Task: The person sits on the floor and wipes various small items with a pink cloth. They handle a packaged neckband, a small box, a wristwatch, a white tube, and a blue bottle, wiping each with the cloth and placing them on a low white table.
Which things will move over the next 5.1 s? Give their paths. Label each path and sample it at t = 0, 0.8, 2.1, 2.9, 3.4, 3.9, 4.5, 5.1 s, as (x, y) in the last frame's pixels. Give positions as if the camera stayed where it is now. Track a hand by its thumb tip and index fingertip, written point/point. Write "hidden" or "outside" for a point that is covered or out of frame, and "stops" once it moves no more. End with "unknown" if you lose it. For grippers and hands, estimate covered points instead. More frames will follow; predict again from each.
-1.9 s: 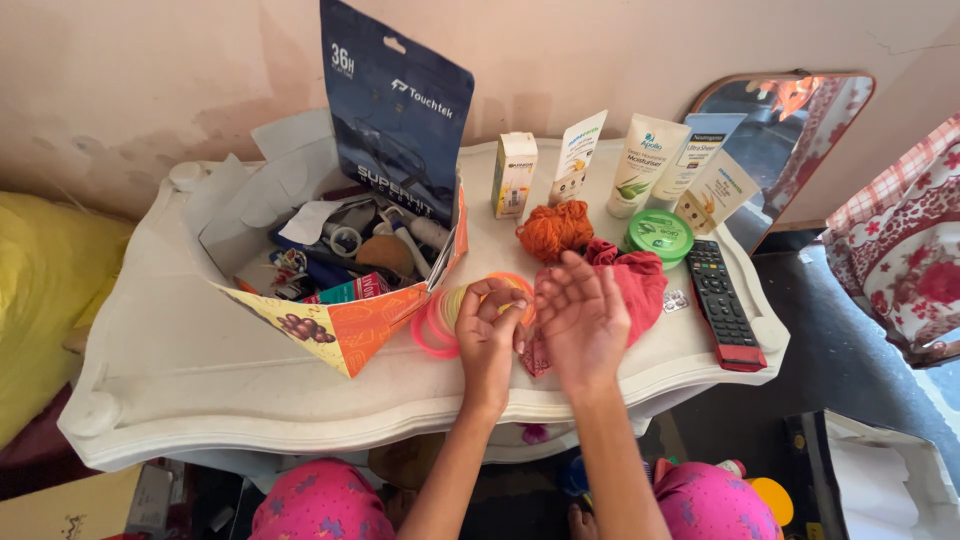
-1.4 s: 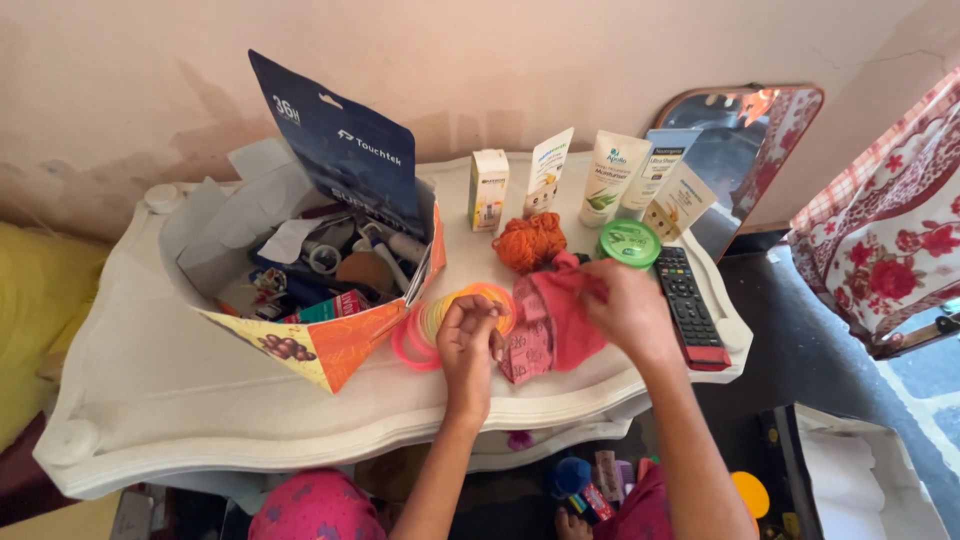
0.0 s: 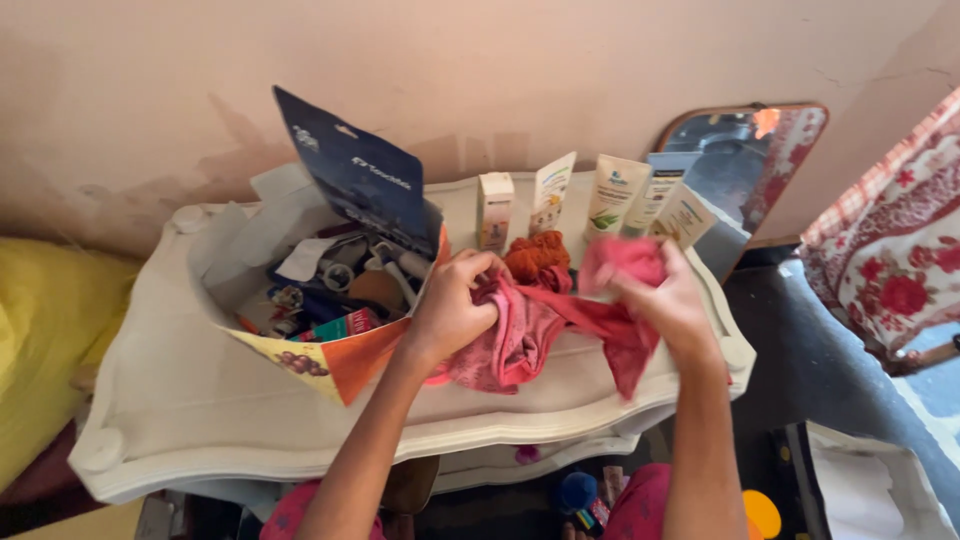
pink-red wiping cloth: (622, 300) (618, 283) (583, 352) (615, 330) (583, 310) (623, 338) (590, 349) (686, 265)
pink patterned cloth: (502, 337) (545, 383) stops
dark blue neckband package: (360, 177) hidden (533, 324) (520, 327) (539, 339) (521, 354) (503, 331) (640, 214)
left hand: (495, 299)/(505, 278) (325, 259)/(362, 176) (482, 308)/(488, 277) (464, 313)/(487, 291) (454, 311)/(493, 309) (446, 309)/(480, 299) (424, 291)/(452, 264) (448, 294)/(492, 279)
right hand: (616, 275)/(629, 259) (652, 239)/(645, 236) (523, 342)/(519, 312) (538, 321)/(543, 279) (505, 306)/(501, 266) (544, 322)/(543, 289) (521, 431)/(514, 354) (688, 260)/(698, 240)

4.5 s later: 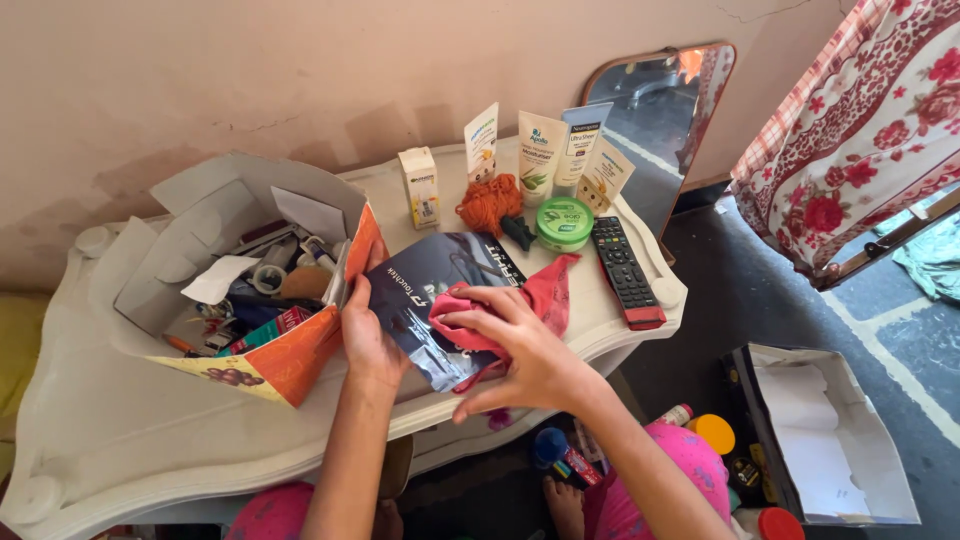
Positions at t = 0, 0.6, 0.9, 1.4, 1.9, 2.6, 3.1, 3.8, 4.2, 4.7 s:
pink-red wiping cloth: (525, 305) (605, 206) (576, 307) (651, 281) (492, 328) (511, 336) (502, 345) (606, 297) (574, 358) (594, 350)
dark blue neckband package: (442, 300) (553, 160) (531, 180) (459, 284) (477, 298) (481, 314) (479, 302) (473, 281) (476, 240) (548, 214)
left hand: (357, 272)/(383, 240) (379, 272)/(427, 250) (402, 276)/(434, 249) (407, 288)/(419, 278) (390, 294)/(423, 277) (405, 295)/(439, 291) (386, 294)/(424, 288) (393, 289)/(408, 276) (391, 285)/(392, 268) (396, 298)/(365, 251)
right hand: (468, 395)/(448, 321) (606, 201)/(612, 179) (590, 222)/(598, 203) (706, 215)/(663, 197) (407, 327)/(394, 279) (467, 315)/(454, 275) (461, 364)/(444, 318) (624, 270)/(637, 236) (551, 302)/(549, 285) (585, 293)/(584, 281)

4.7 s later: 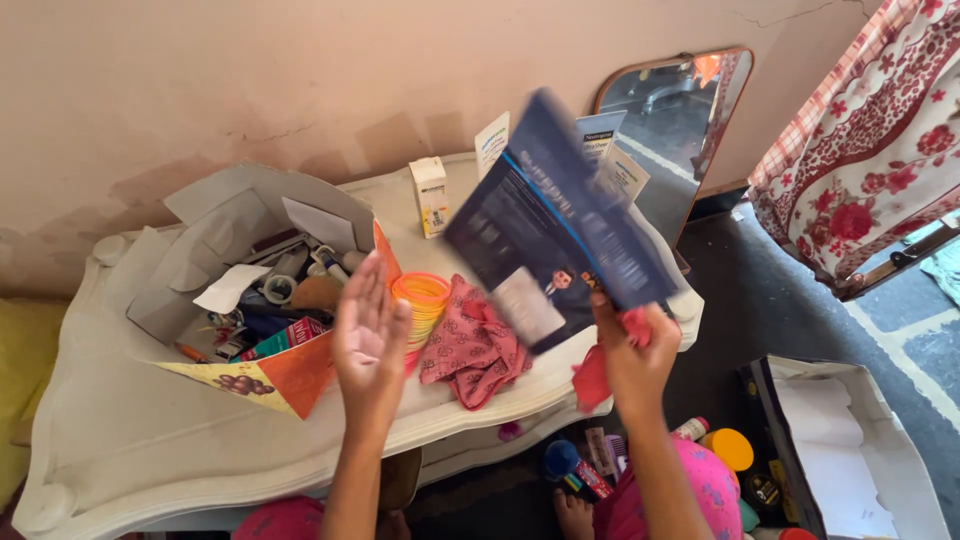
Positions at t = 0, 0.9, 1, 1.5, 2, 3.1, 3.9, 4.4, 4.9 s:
pink-red wiping cloth: (603, 363) (518, 301) (544, 284) (605, 367) (625, 376) (655, 341) (424, 349) (491, 347) (547, 333)
dark blue neckband package: (558, 225) (469, 311) (466, 314) (467, 298) (482, 302) (625, 194) (353, 258) (337, 274) (337, 274)
open orange cardboard box: (258, 293) (258, 293) (258, 293) (258, 293) (258, 293) (235, 289) (126, 356) stops
left hand: (405, 308)/(375, 260) (405, 317)/(439, 302) (403, 315)/(428, 298) (387, 306)/(404, 296) (396, 305)/(413, 303) (252, 354)/(218, 345) (88, 472)/(53, 455) (274, 438)/(252, 415) (388, 376)/(433, 293)
right hand: (595, 305)/(594, 292) (487, 303)/(480, 260) (542, 270)/(540, 238) (596, 294)/(582, 294) (596, 321)/(593, 322) (686, 274)/(680, 278) (402, 272)/(403, 293) (455, 286)/(453, 285) (545, 258)/(527, 263)

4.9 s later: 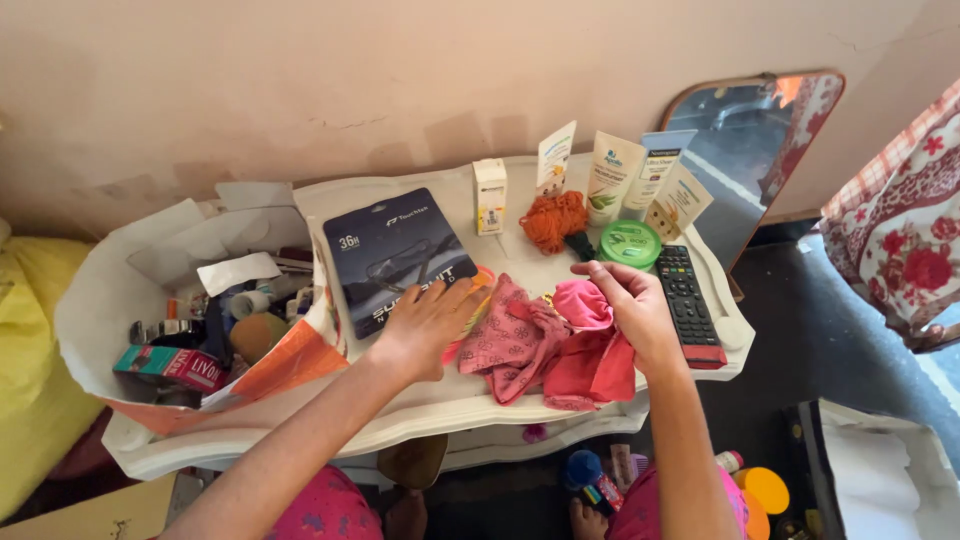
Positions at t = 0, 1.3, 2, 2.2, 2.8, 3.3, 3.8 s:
pink-red wiping cloth: (590, 342) (613, 326) (516, 273) (536, 268) (561, 327) (547, 295) (565, 340)
stack of colourful bangles: (468, 307) (437, 267) (498, 298) (516, 307) (537, 298) (519, 329) (545, 293)
left hand: (429, 364)/(481, 290) (458, 280)/(442, 276) (523, 333)/(529, 309) (529, 337)/(539, 302) (541, 336)/(550, 304) (536, 365)/(551, 338) (542, 327)/(548, 314)
right hand: (596, 268)/(576, 271) (654, 248)/(624, 255) (532, 288)/(533, 238) (542, 280)/(525, 251) (576, 259)/(551, 264) (543, 294)/(532, 279) (580, 265)/(537, 257)

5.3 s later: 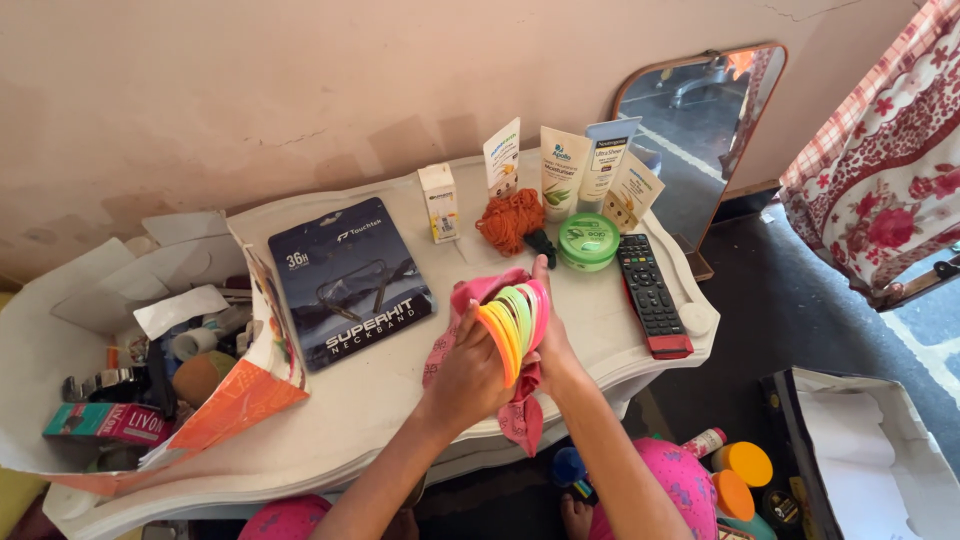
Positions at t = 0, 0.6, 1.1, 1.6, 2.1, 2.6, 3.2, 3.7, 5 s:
pink-red wiping cloth: (521, 353) (562, 323) (564, 322) (549, 318) (546, 308) (551, 318) (560, 314) (513, 318) (496, 288)
stack of colourful bangles: (510, 322) (372, 274) (367, 271) (360, 297) stops
small pink and teal Livon box: (108, 423) (108, 423) (108, 423) (108, 423) (144, 433) (139, 422) (297, 340) (463, 372) (470, 305)
left hand: (531, 356)/(526, 319) (397, 291)/(379, 274) (384, 287)/(369, 266) (314, 291)/(291, 280) (131, 454)/(144, 397) (149, 444)/(145, 395) (281, 278)/(266, 272) (401, 266)/(388, 250) (480, 323)/(480, 271)
right hand: (547, 263)/(505, 304) (582, 240)/(547, 273) (582, 242)/(547, 269) (570, 242)/(538, 260) (562, 244)/(534, 261) (570, 243)/(539, 256) (584, 255)/(558, 249) (526, 281)/(520, 260) (511, 288)/(501, 251)

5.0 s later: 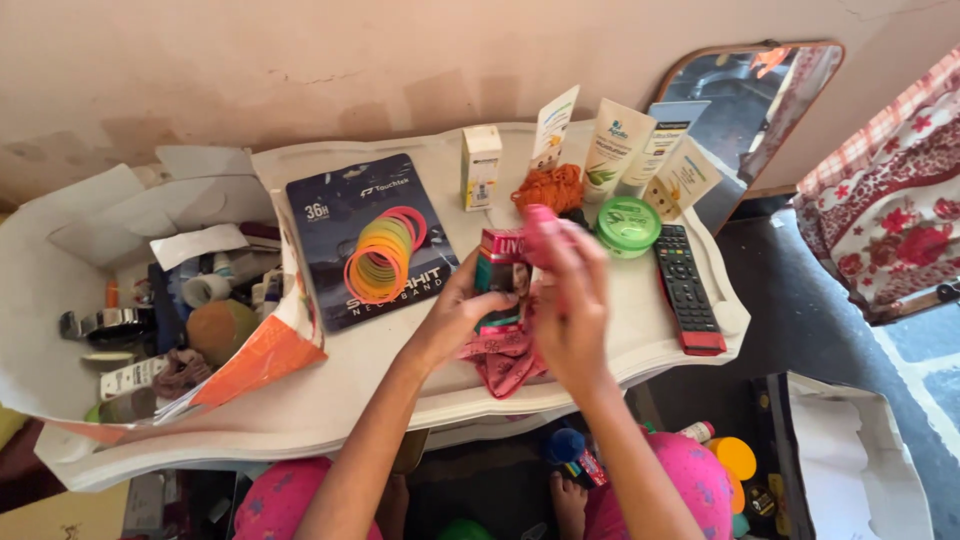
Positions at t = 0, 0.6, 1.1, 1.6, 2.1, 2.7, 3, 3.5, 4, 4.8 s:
pink-red wiping cloth: (540, 262) (483, 322) (551, 335) (545, 344) (528, 361) (548, 324) (528, 302) (522, 342) (569, 349) (587, 366)
small pink and teal Livon box: (502, 278) (461, 264) (462, 270) (474, 278) (421, 261) (467, 268) (493, 271) (492, 264) (470, 237) (579, 220)
left hand: (509, 298)/(513, 244) (424, 227)/(452, 203) (439, 233)/(462, 213) (467, 286)/(475, 228) (417, 263)/(438, 201) (518, 313)/(503, 259) (506, 302)/(493, 253) (512, 283)/(473, 239) (492, 250)/(455, 218) (556, 201)/(552, 185)
right hand: (555, 264)/(551, 224) (513, 342)/(487, 336) (479, 335)/(473, 284) (490, 295)/(501, 239) (457, 369)/(449, 332) (489, 326)/(478, 269) (549, 269)/(527, 248) (539, 268)/(508, 271) (564, 326)/(557, 307) (597, 358)/(586, 336)

